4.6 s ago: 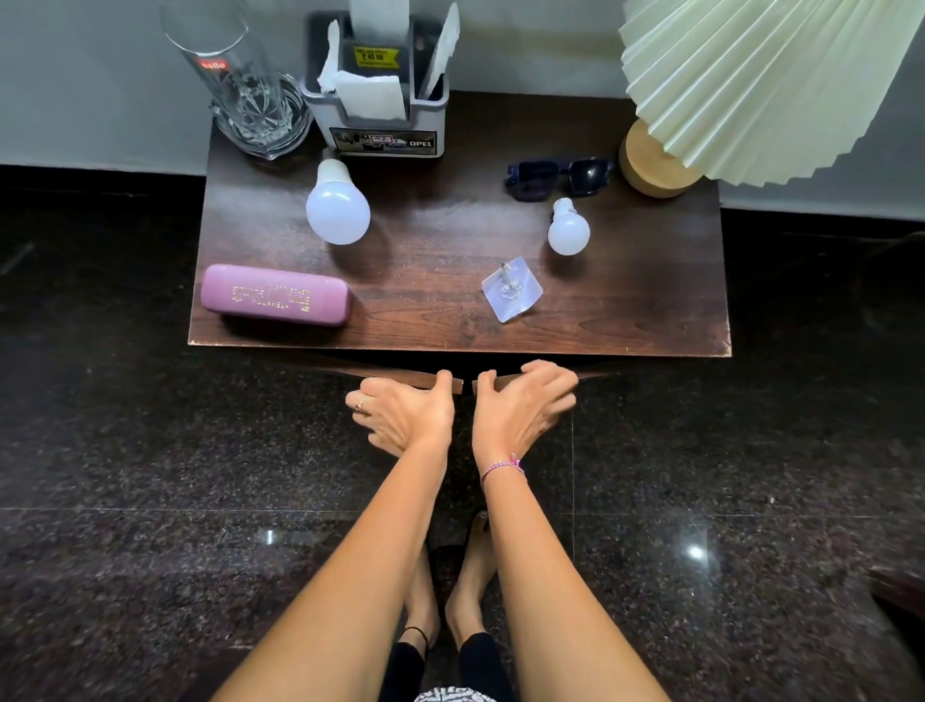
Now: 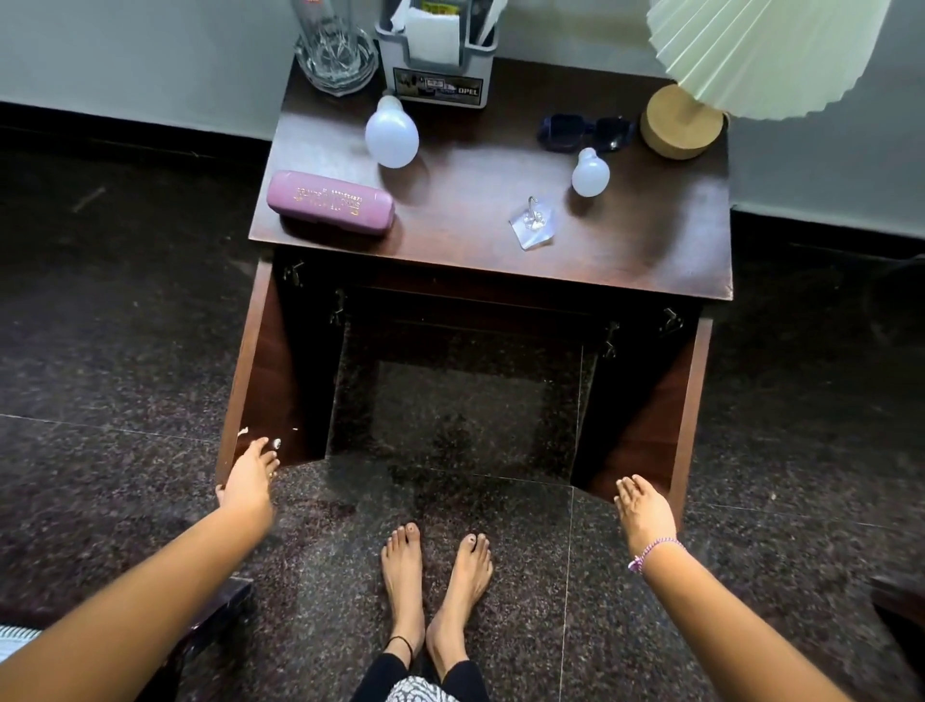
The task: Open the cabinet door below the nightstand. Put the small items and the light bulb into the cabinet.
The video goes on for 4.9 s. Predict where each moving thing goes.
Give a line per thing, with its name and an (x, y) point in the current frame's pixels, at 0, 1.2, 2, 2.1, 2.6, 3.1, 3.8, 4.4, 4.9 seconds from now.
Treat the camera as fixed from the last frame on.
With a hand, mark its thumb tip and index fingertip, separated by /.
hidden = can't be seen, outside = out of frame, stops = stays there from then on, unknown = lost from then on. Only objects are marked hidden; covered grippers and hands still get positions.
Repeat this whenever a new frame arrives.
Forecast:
dark brown wooden cabinet door: (272, 379) (273, 356) stops
dark brown wooden cabinet door: (658, 412) (675, 401) stops
clear square adhesive hook: (532, 226) (532, 226) (532, 226) (532, 226) (535, 229) (524, 246) (504, 316) (498, 311) (501, 275)
left hand: (241, 492)/(287, 461) (464, 363)/(483, 311) (502, 234)/(495, 207) (503, 231)/(497, 205) (507, 231)/(514, 213) (499, 249)/(501, 219) (491, 323)/(485, 296) (486, 324)/(485, 302) (489, 292)/(488, 272)
right hand: (625, 501)/(609, 470) (492, 375)/(493, 325) (575, 228)/(569, 206) (576, 221)/(569, 203) (564, 224)/(562, 213) (548, 258)/(551, 240) (524, 333)/(533, 309) (513, 329)/(517, 305) (518, 289)/(519, 266)

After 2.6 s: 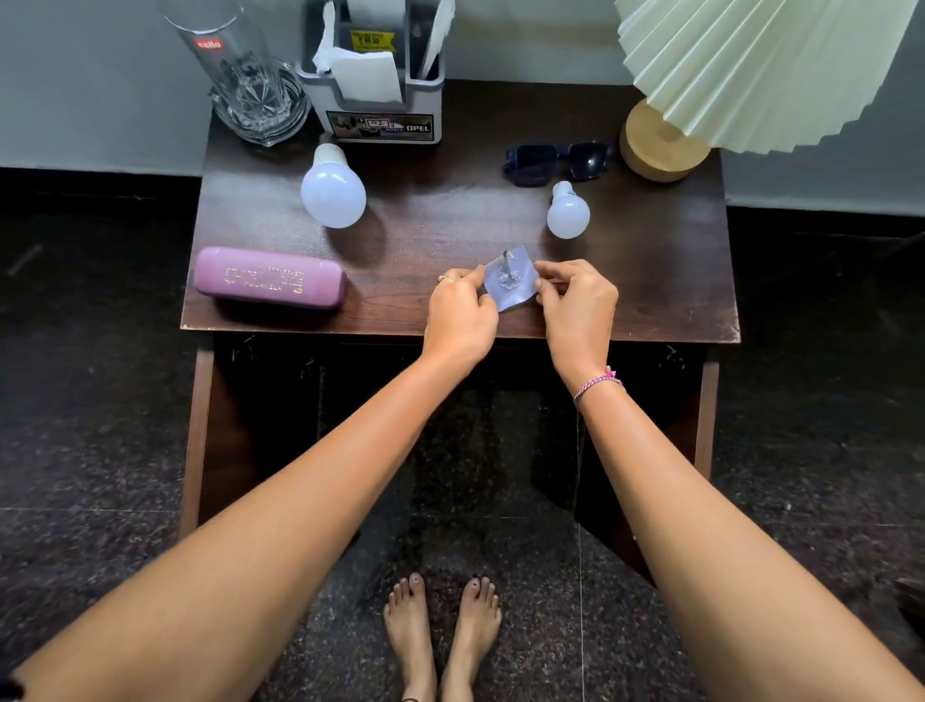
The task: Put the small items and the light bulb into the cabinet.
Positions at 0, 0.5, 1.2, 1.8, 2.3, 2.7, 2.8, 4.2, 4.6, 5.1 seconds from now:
clear square adhesive hook: (510, 279) (499, 301) (484, 385) (479, 362) (479, 314) (476, 314) (476, 318) (477, 328) stops
left hand: (477, 293)/(484, 266) (470, 315)/(470, 276) (468, 404)/(460, 369) (466, 383)/(463, 357) (468, 337)/(464, 314) (465, 332)/(463, 313) (466, 330)/(462, 321) (459, 324)/(458, 311) (486, 349)/(478, 358) (524, 319)/(530, 331)
right hand: (542, 278)/(538, 264) (527, 319)/(528, 295) (507, 410)/(516, 375) (498, 382)/(500, 354) (500, 328)/(498, 303) (493, 331)/(487, 310) (493, 330)/(485, 315) (514, 345)/(491, 320) (516, 353)/(499, 336) (563, 330)/(538, 320)

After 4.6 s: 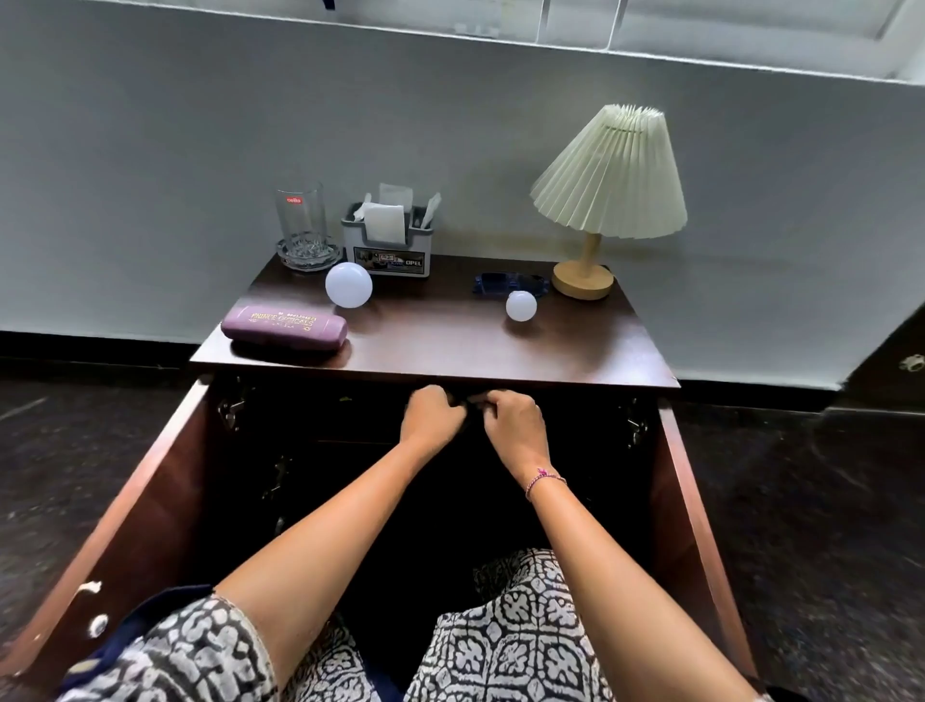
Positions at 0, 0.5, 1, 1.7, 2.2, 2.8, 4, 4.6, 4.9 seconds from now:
small white light bulb: (520, 305) (520, 305) (520, 305) (523, 306) (522, 329) (456, 398) (416, 411) stops
left hand: (462, 409)/(454, 423) (491, 343)/(498, 362) (498, 302)/(497, 288) (511, 310)/(507, 299) (517, 332)/(506, 327) (442, 404)/(434, 395) (403, 416)/(408, 414) (410, 410)/(409, 406) (404, 404)/(402, 400)
right hand: (489, 405)/(474, 395) (525, 354)/(504, 347) (548, 319)/(546, 291) (535, 316)/(539, 297) (531, 332)/(540, 318) (462, 406)/(468, 387) (421, 432)/(417, 412) (420, 431)/(417, 410) (426, 426)/(425, 398)

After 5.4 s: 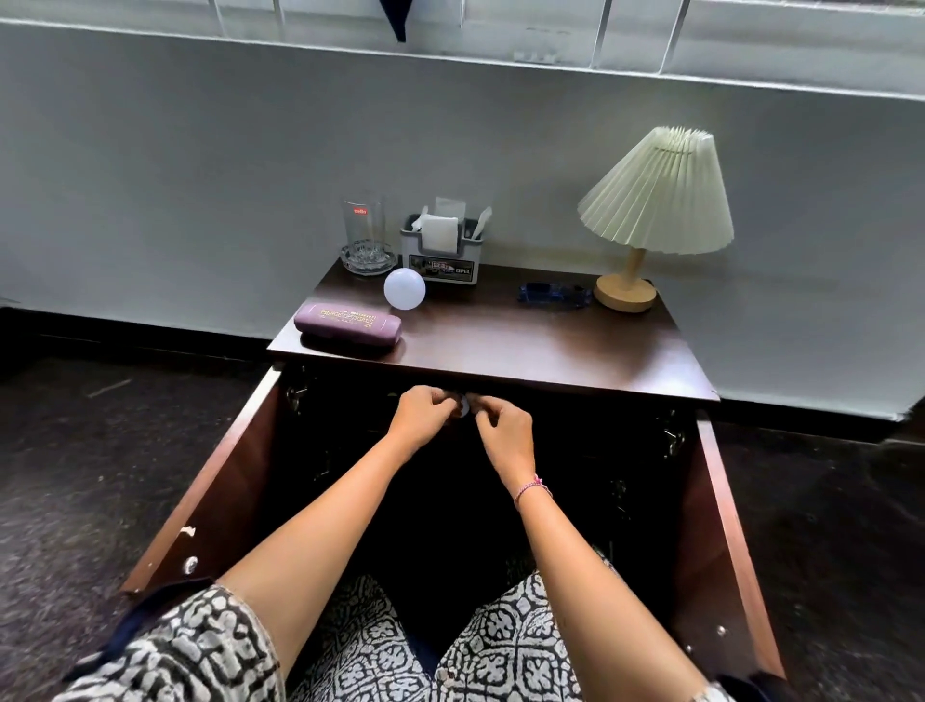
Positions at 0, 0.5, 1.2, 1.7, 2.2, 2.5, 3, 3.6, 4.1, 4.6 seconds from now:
large white light bulb: (405, 288) (405, 288) (405, 288) (405, 287) (409, 286) (425, 287) (476, 294) (538, 322) (561, 357) (559, 399)
left hand: (452, 405)/(456, 412) (445, 358)/(461, 359) (386, 268)/(386, 259) (375, 277)/(380, 270) (380, 278)/(392, 276) (395, 279)/(407, 278) (460, 287)/(462, 293) (519, 307)/(517, 317) (544, 331)/(536, 355) (547, 373)/(534, 393)
right hand: (481, 414)/(471, 399) (478, 364)/(465, 350) (445, 294)/(444, 275) (428, 303)/(439, 285) (427, 303)/(432, 285) (443, 304)/(445, 284) (490, 308)/(499, 290) (552, 329)/(565, 310) (582, 357)/(591, 343) (581, 397)/(587, 388)

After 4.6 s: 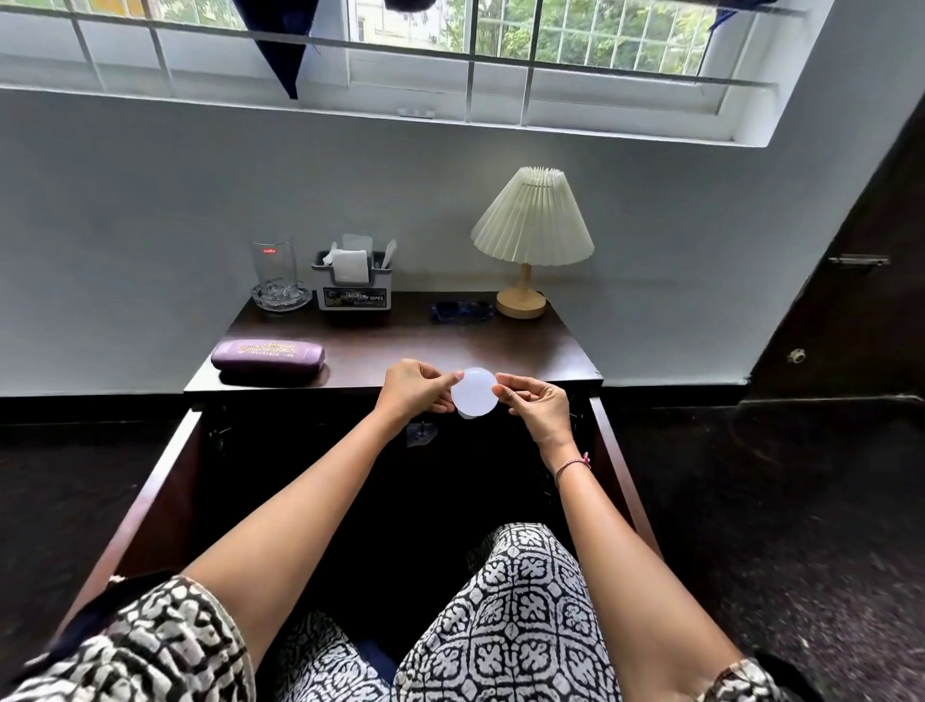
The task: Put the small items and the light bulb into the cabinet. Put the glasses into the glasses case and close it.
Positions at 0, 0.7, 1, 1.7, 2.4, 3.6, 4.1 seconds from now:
large white light bulb: (474, 392) (466, 432) (464, 428) (460, 421) stops
left hand: (461, 373)/(452, 392) (451, 437)/(454, 441) (448, 435)/(456, 431) (448, 424)/(453, 421) (437, 413)/(435, 415) (378, 395)/(386, 381) (290, 342)/(282, 322)
right hand: (492, 389)/(496, 381) (482, 441)/(483, 428) (481, 437)/(480, 427) (477, 438)/(475, 422) (477, 430)/(481, 417) (401, 382)/(389, 378) (330, 347)/(332, 332)

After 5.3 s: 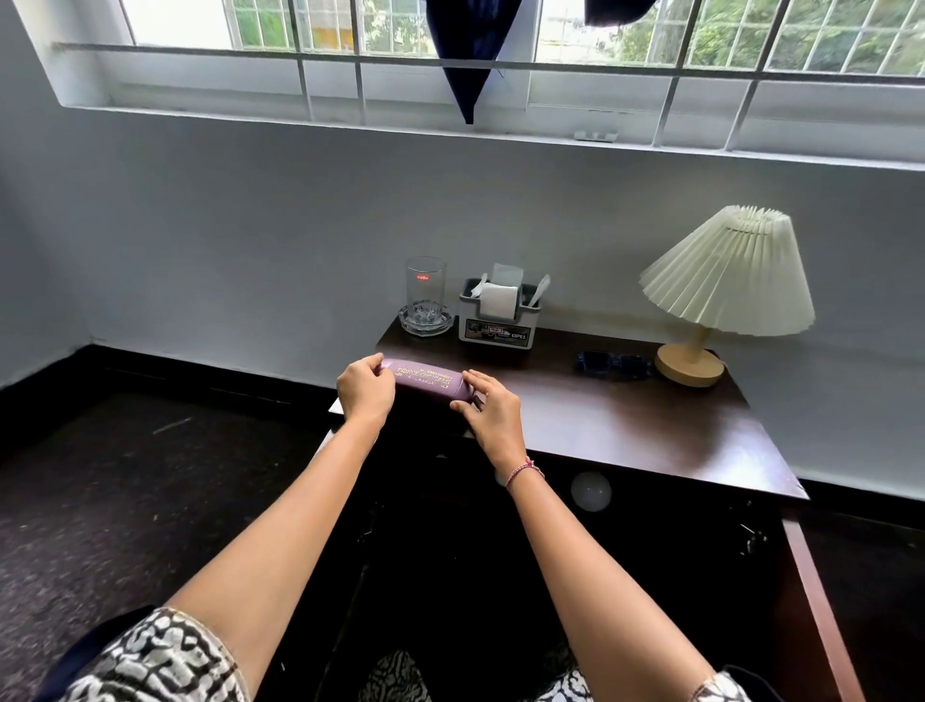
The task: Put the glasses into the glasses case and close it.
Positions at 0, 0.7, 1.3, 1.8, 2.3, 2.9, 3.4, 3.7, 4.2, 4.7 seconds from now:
purple glasses case: (425, 381) (563, 395) (555, 393) (549, 396) (549, 398) (550, 398) (549, 398) (555, 398) (562, 390) (563, 391)
left hand: (382, 371)/(377, 356) (527, 408)/(515, 371) (526, 406)/(517, 377) (529, 406)/(524, 380) (532, 404)/(526, 382) (526, 405)/(523, 383) (530, 408)/(525, 381) (528, 410)/(523, 379) (524, 402)/(519, 371) (521, 409)/(517, 367)
right hand: (454, 408)/(467, 376) (604, 421)/(611, 392) (569, 408)/(583, 374) (566, 413)/(578, 389) (568, 401)/(578, 391) (572, 401)/(576, 394) (568, 403)/(578, 394) (569, 404)/(578, 381) (615, 408)/(610, 384) (620, 395)/(615, 378)

